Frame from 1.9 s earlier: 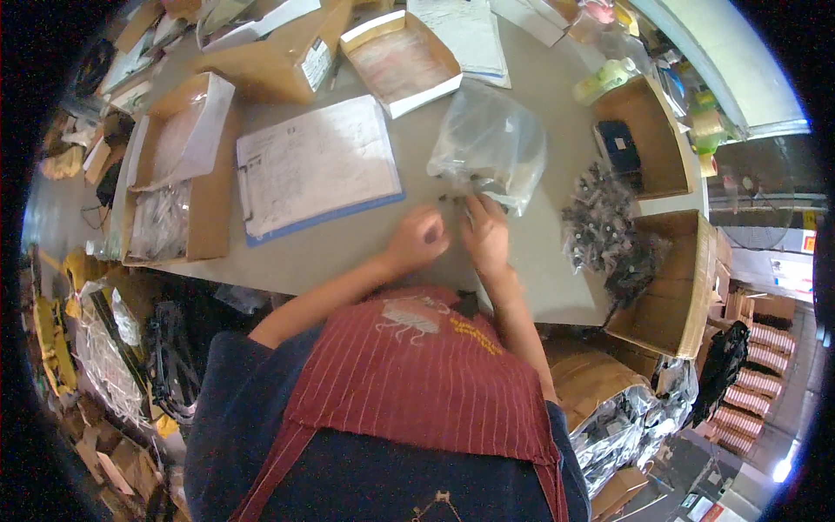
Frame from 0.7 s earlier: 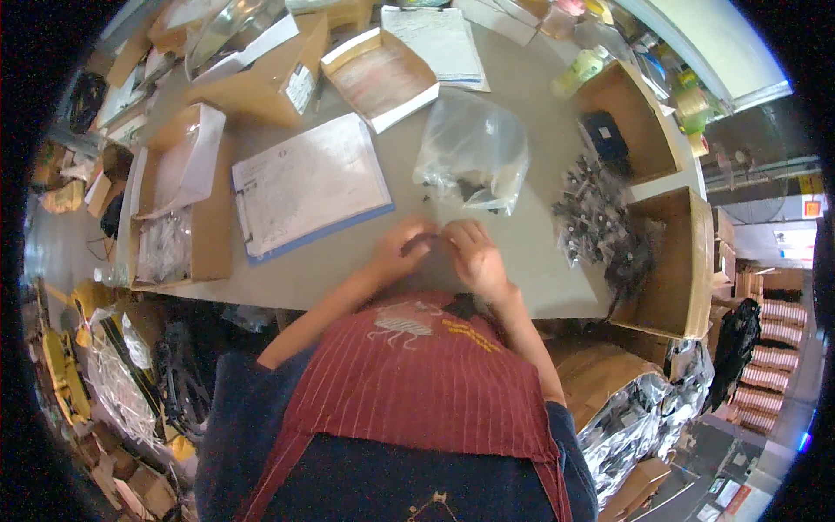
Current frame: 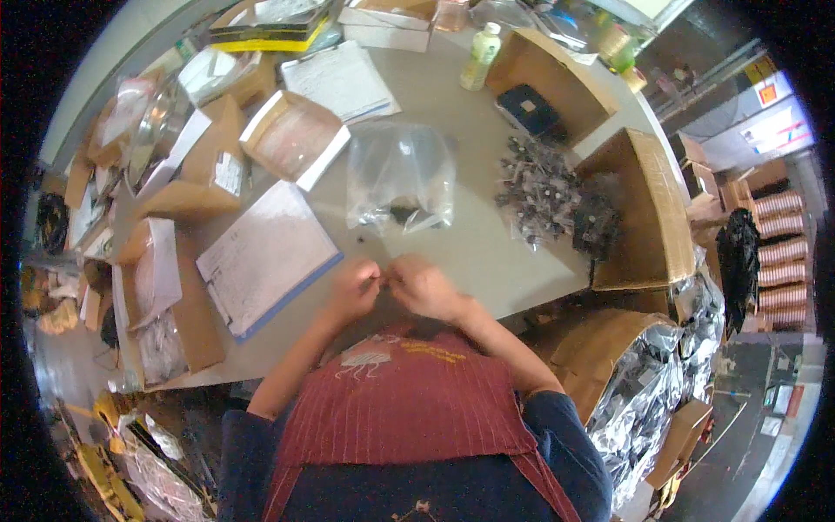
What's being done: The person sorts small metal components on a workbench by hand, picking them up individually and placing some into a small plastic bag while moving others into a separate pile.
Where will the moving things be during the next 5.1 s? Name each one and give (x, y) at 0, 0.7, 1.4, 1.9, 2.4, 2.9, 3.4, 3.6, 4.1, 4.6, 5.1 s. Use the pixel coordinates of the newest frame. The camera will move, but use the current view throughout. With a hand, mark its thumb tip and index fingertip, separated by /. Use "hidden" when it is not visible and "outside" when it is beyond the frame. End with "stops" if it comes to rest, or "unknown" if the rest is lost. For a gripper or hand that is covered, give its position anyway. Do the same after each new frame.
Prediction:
small clear zip bag: (382, 279) (391, 275) (406, 287) (410, 285) (409, 278) (410, 282) (413, 284) (414, 281) (417, 279) (522, 238) hidden
left hand: (377, 278)/(375, 274) (390, 278)/(386, 272) (394, 284)/(391, 282) (398, 274)/(409, 277) (401, 282)/(405, 277) (399, 282)/(401, 276) (401, 285)/(404, 279) (398, 283)/(405, 277) (403, 289)/(410, 275) (301, 151)/(293, 136) (295, 141)/(299, 140)
right hand: (398, 280)/(394, 275) (404, 282)/(402, 274) (423, 290)/(426, 288) (420, 283)/(417, 276) (425, 281)/(418, 272) (427, 290)/(417, 273) (428, 280)/(420, 277) (427, 281)/(422, 276) (430, 284)/(425, 269) (518, 246)/(518, 238) (489, 256)/(488, 242)

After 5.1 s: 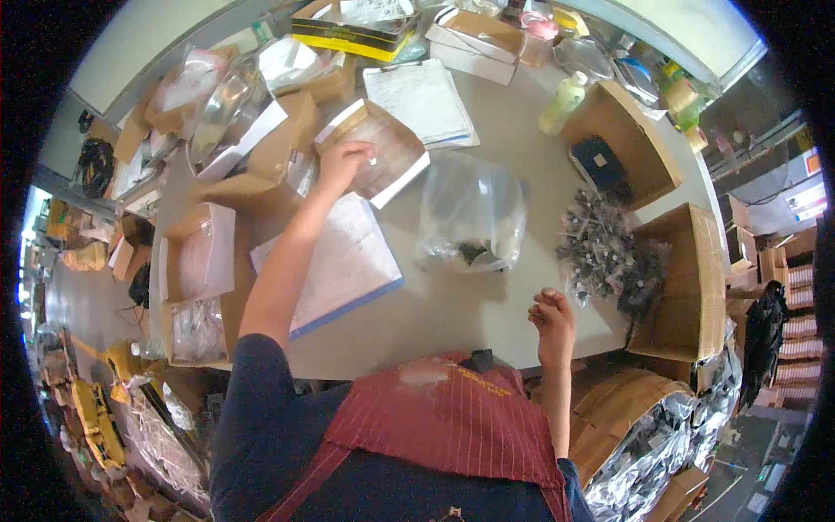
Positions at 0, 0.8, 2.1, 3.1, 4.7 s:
large clear plastic bag: (472, 213) (472, 213) (483, 193) (470, 207) (470, 207)
small clear zip bag: (369, 158) (432, 313) (433, 184) (402, 278) (431, 316)
left hand: (372, 156)/(375, 155) (433, 317)/(433, 298) (428, 173)/(432, 172) (398, 265)/(399, 269) (443, 325)/(438, 307)
right hand: (542, 307)/(543, 293) (453, 308)/(451, 300) (509, 254)/(511, 230) (452, 309)/(441, 296) (467, 302)/(463, 284)

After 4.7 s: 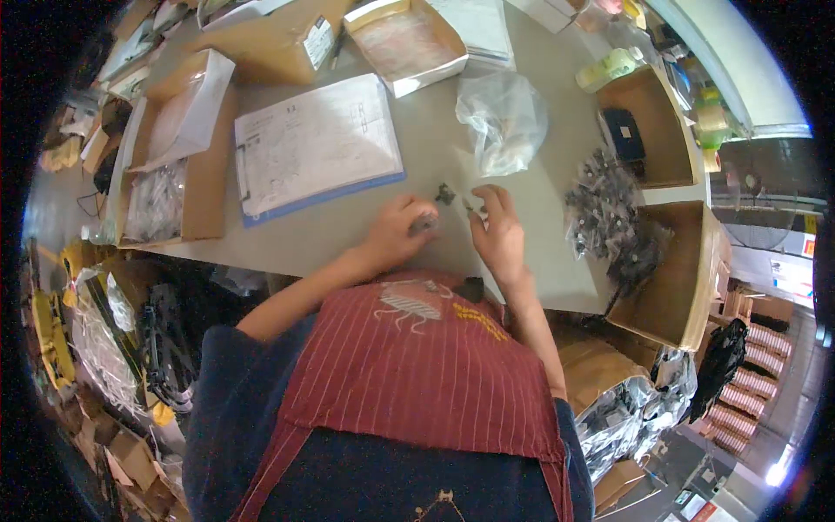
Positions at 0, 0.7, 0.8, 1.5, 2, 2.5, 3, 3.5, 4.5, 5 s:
small clear zip bag: (424, 224) (428, 222) (427, 222) (427, 225) (426, 226) (414, 222) (417, 225) (424, 217) (443, 223) (464, 243)
left hand: (435, 237)/(435, 216) (438, 235)/(435, 216) (438, 234)/(436, 216) (439, 235)/(435, 219) (436, 237)/(435, 222) (420, 228)/(424, 217) (417, 230)/(426, 205) (420, 220)/(425, 211) (436, 218)/(434, 213) (427, 220)/(427, 218)
right hand: (469, 217)/(471, 196) (453, 217)/(452, 203) (448, 218)/(448, 203) (450, 221)/(449, 206) (454, 210)/(451, 201) (445, 224)/(438, 212) (431, 234)/(426, 220) (449, 223)/(444, 211) (441, 229)/(446, 221) (482, 237)/(478, 243)

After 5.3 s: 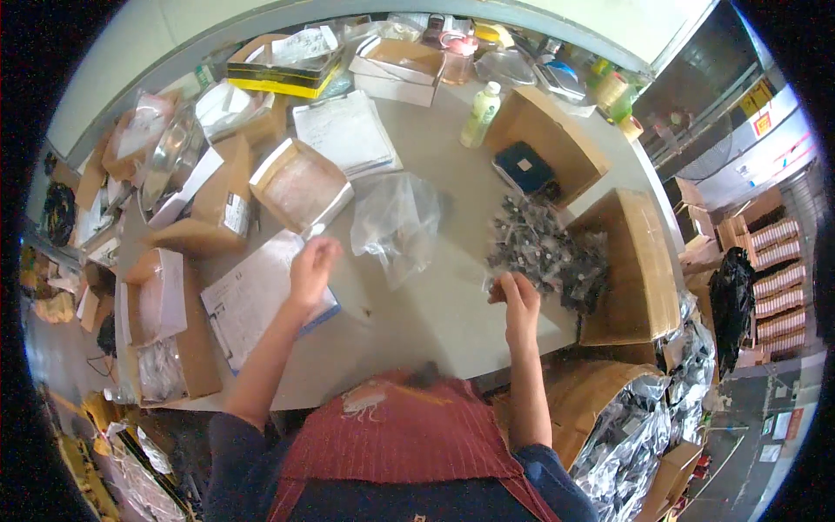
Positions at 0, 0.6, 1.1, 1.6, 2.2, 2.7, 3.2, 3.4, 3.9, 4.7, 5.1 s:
large clear plastic bag: (395, 224) (399, 223) (406, 198) (410, 198) (418, 189) (412, 197) (414, 204) (411, 206) (400, 214) stops
bunch of small black metal components: hidden hidden hidden hidden hidden (403, 262) (403, 262) (403, 262) (403, 262) (389, 268) (388, 280)
left hand: (336, 249)/(335, 246) (379, 188)/(383, 197) (371, 214)/(371, 215) (378, 201)/(385, 188) (413, 174)/(425, 160) (382, 232)/(370, 203) (383, 218)/(393, 211) (389, 213)/(394, 210) (383, 325)/(369, 276) (321, 190)/(318, 184) (312, 200)/(311, 198)
right hand: (503, 275)/(493, 281) (435, 188)/(440, 199) (457, 186)/(453, 173) (466, 167)/(464, 172) (454, 186)/(442, 190) (449, 229)/(459, 216) (437, 216)/(439, 208) (441, 216)/(442, 212) (420, 305)/(427, 278) (402, 285)/(419, 259) (496, 278)/(496, 269)

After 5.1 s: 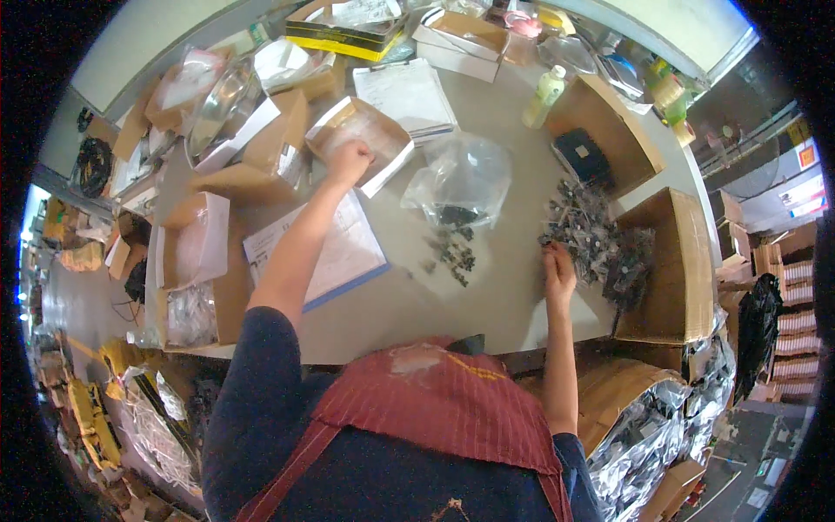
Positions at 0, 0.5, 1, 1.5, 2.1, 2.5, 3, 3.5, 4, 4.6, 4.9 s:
small clear zip bag: (365, 151) (411, 229) (410, 260) (431, 287) (442, 280) (430, 288) (422, 299) (433, 299) stops
left hand: (368, 158)/(367, 156) (394, 216)/(397, 216) (412, 265)/(399, 248) (427, 278)/(421, 275) (437, 285)/(419, 281) (427, 307)/(426, 289) (434, 303)/(425, 293) (454, 310)/(446, 291) (449, 304)/(444, 292) stops
right hand: (544, 258)/(545, 248) (426, 240)/(427, 218) (423, 264)/(416, 256) (437, 290)/(430, 269) (447, 296)/(440, 271) (448, 304)/(429, 288) (445, 315)/(430, 297) (487, 268)/(479, 261) (448, 296)/(445, 285) (475, 267)/(473, 260) (447, 298)/(440, 284)

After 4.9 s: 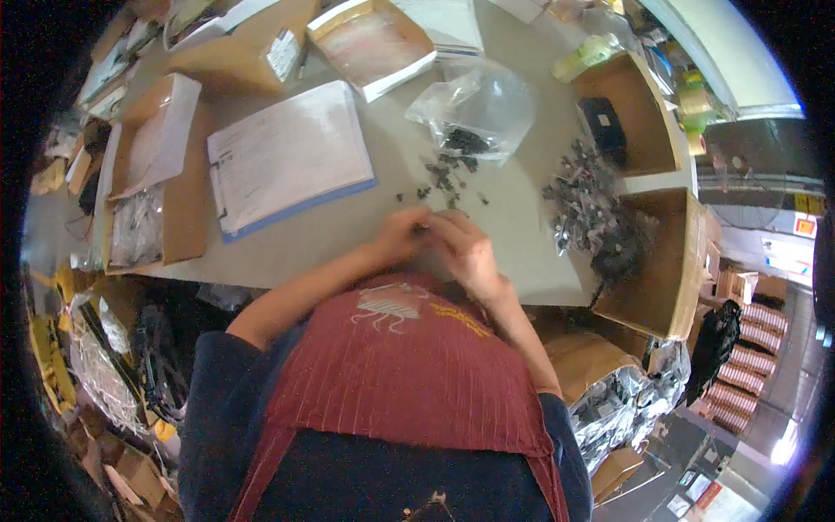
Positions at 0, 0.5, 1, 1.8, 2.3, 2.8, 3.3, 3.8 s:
small clear zip bag: (421, 230) (419, 230) (415, 231) (415, 230) (421, 226) (403, 217) (407, 219) (429, 226)
left hand: (440, 235)/(435, 224) (441, 240)/(431, 232) (439, 240)/(430, 232) (432, 239)/(424, 230) (429, 239)/(436, 221) (411, 217)/(412, 208) (406, 215)/(405, 208) (426, 221)/(427, 219)
right hand: (441, 233)/(437, 216) (465, 226)/(470, 212) (471, 231)/(469, 221) (458, 228)/(462, 220) (420, 241)/(424, 234) (436, 235)/(444, 229) (421, 230)/(428, 223) (459, 227)/(452, 231)

